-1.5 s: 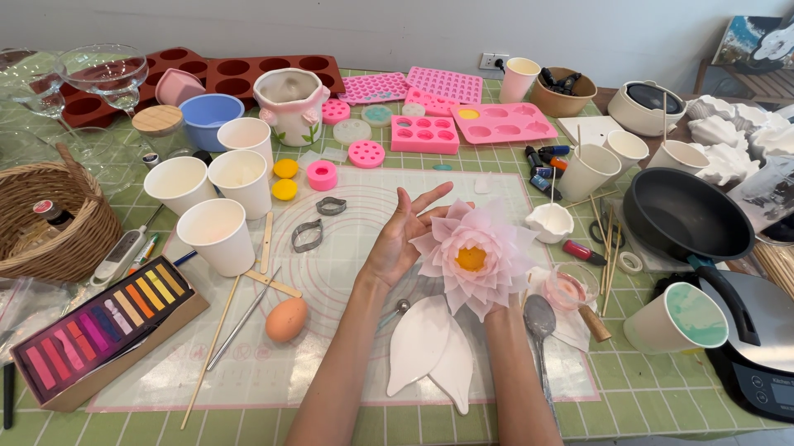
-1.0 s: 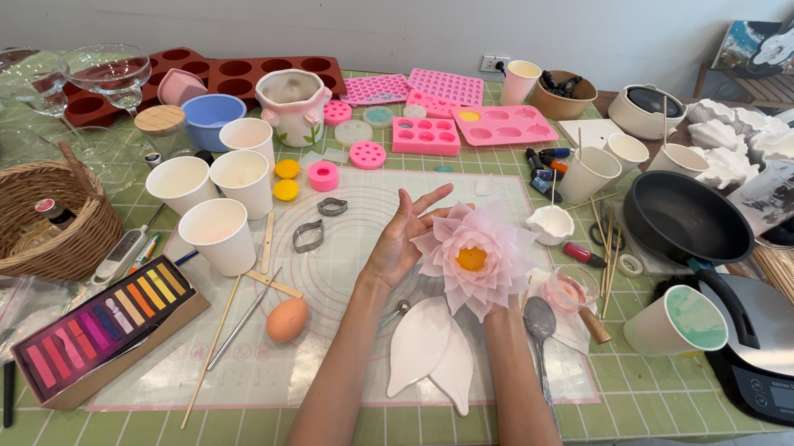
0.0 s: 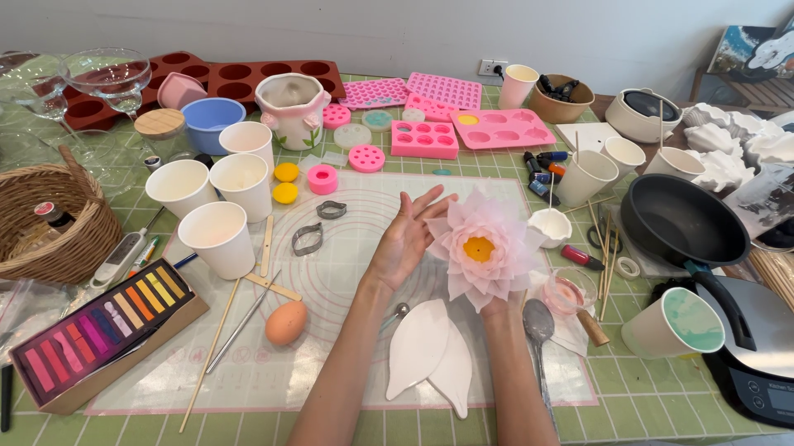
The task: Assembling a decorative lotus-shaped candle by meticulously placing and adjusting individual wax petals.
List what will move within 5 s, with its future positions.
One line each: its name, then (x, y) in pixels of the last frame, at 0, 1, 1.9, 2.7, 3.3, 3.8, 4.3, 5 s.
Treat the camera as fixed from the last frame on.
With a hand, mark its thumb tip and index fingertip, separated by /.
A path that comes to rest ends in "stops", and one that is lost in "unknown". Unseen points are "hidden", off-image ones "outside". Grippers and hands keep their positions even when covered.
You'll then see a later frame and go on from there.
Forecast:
pink wax lotus flower: (481, 250) (469, 242) (479, 253) (494, 287) (482, 289) (491, 278) (507, 303) (519, 339)
single pale pink wax petal: (485, 189) (485, 189) (485, 189) (479, 194) (475, 196) (412, 200) (411, 234) (450, 268)
left hand: (402, 194)/(445, 189) (438, 232)/(450, 215) (482, 193)/(484, 189) (492, 205)/(490, 193) (478, 200)/(483, 186) (419, 190)/(417, 188) (408, 224)/(408, 217) (455, 252)/(456, 240)
right hand: (502, 238)/(482, 224) (492, 236)/(487, 205) (501, 243)/(474, 226) (487, 274)/(485, 249) (508, 276)/(488, 261) (529, 273)/(493, 254) (519, 281)/(486, 273) (523, 299)/(504, 308)

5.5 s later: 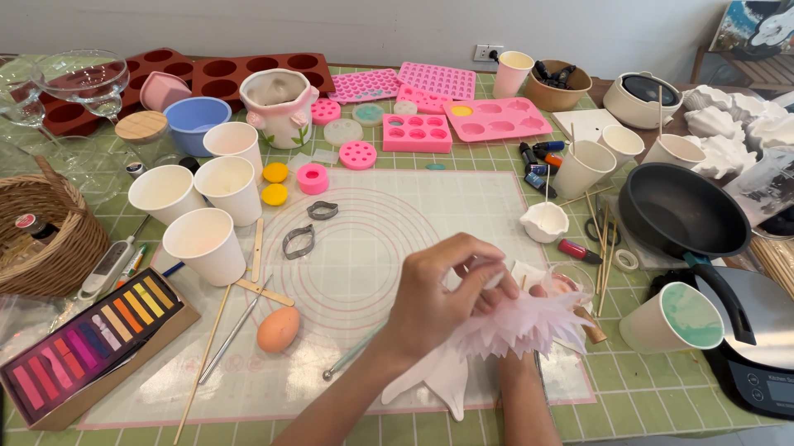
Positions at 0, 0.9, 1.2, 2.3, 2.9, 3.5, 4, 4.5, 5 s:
pink wax lotus flower: (521, 322) (508, 330) (502, 328) (488, 262) (488, 261) (487, 264) (463, 261) stops
single pale pink wax petal: (494, 275) (466, 270) (461, 269) (461, 218) (461, 220) (455, 201) hidden hidden hidden
left hand: (494, 265)/(497, 259) (469, 266)/(468, 255) (462, 263)/(463, 253) (464, 203)/(467, 199) (467, 204)/(463, 211) (455, 188)/(455, 189) (594, 266)/(585, 264) (562, 273)/(564, 274) (567, 278)/(567, 281)
right hand: (542, 288)/(513, 296) (531, 297)/(495, 310) (540, 295)/(485, 307) (506, 251)/(488, 239) (508, 252)/(487, 236) (506, 252)/(485, 239) (497, 261)/(473, 241) (493, 264)/(469, 243) (488, 259)/(471, 242)

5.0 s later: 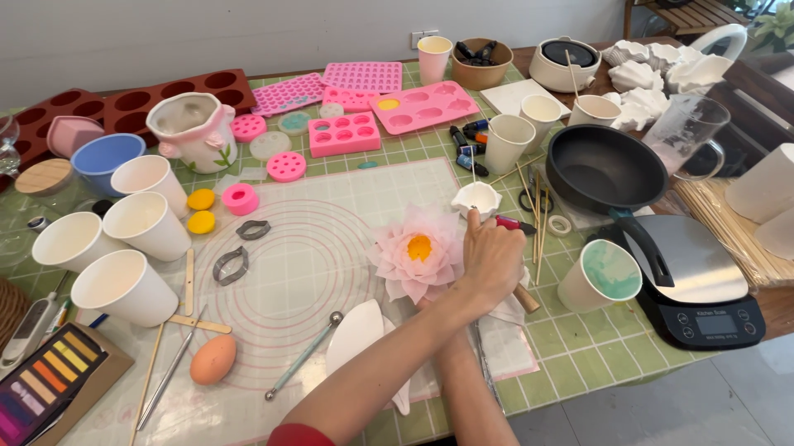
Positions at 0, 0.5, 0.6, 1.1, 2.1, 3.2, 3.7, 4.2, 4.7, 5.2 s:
pink wax lotus flower: (418, 251) (430, 256) (432, 258) (437, 250) (437, 251) (437, 251) (434, 250) stops
single pale pink wax petal: hidden (419, 155) (390, 173) (392, 213) (396, 217) (397, 220) (394, 213) (398, 220) (399, 221) hidden
left hand: (509, 256)/(509, 259) (413, 143)/(409, 140) (384, 158)/(381, 156) (390, 200)/(389, 200) (395, 204)/(396, 205) (397, 207)/(397, 208) (389, 199)/(394, 203) (395, 210)/(395, 211) (399, 212)/(397, 209) (371, 198)/(382, 197)
right hand: (441, 248)/(422, 234) (447, 236)/(414, 221) (445, 230)/(404, 213) (452, 234)/(431, 224) (454, 236)/(430, 225) (453, 237)/(432, 225) (451, 236)/(433, 223) (452, 237)/(434, 226) (452, 237)/(435, 225) (451, 229)/(433, 218)

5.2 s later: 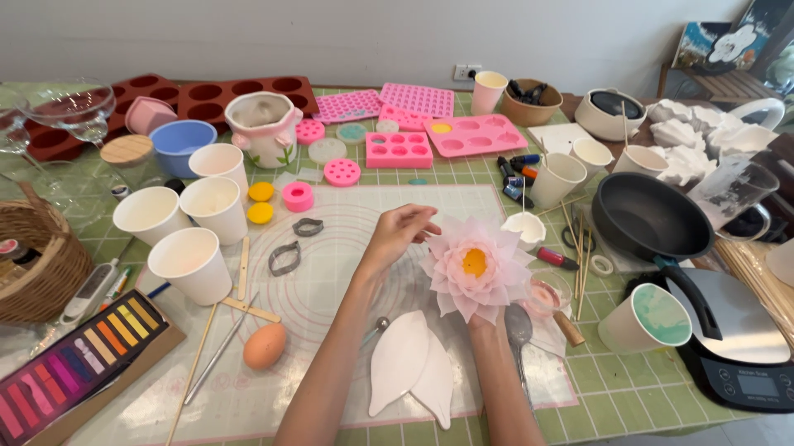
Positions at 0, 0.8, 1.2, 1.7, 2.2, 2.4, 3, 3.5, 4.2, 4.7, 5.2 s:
pink wax lotus flower: (475, 265) (459, 235) (452, 230) (459, 233) (458, 237) (457, 237) (450, 238) (450, 237) (440, 244) (441, 259) (443, 256)
left hand: (428, 212)/(436, 213) (399, 228)/(413, 215) (376, 224)/(404, 215) (378, 223)/(409, 214) (374, 222)/(409, 214) (373, 221)/(410, 213) (361, 219)/(404, 206) (363, 217)/(403, 205) (373, 211)/(381, 196) (473, 220)/(498, 208) (479, 210)/(490, 215)
right hand: (493, 252)/(477, 240) (476, 232)/(462, 215) (476, 227)/(454, 209) (489, 233)/(459, 210) (484, 235)/(461, 216) (481, 234)/(457, 217) (479, 234)/(455, 215) (473, 231)/(456, 215) (454, 228)/(430, 223) (455, 230)/(426, 223) (446, 237)/(429, 231)

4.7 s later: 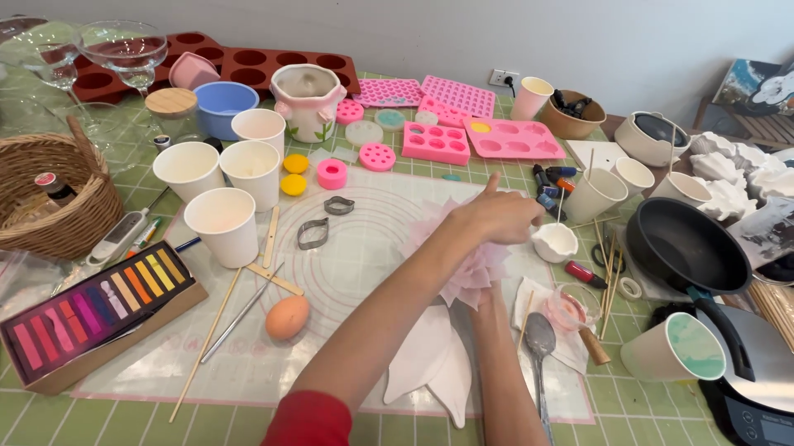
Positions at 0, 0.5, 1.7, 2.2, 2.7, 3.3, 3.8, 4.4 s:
left hand: (515, 228)/(541, 219) (521, 219)/(530, 226) (518, 236)/(530, 232) (513, 241)/(531, 233) (511, 243)/(531, 234) (510, 243)/(531, 232) (459, 149)/(466, 141) (423, 214)/(437, 211)

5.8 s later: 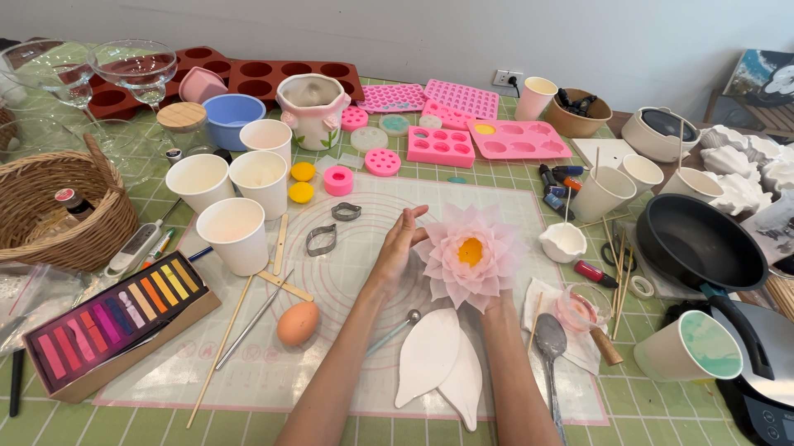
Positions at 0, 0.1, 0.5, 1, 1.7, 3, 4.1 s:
pink wax lotus flower: (469, 254) (468, 254) (470, 253) (475, 248) (485, 240) (471, 230) (453, 242)
left hand: (404, 211)/(425, 207) (401, 209)/(425, 205) (402, 211)/(424, 206) (402, 217)/(418, 214) (396, 221)/(433, 226) (459, 269)/(434, 219) (442, 258)/(435, 211)
right hand: (490, 238)/(471, 229) (489, 238)/(470, 229) (490, 239)/(467, 230) (505, 239)/(476, 222) (500, 237)/(493, 219) (485, 232)/(459, 217) (480, 230)/(456, 216)

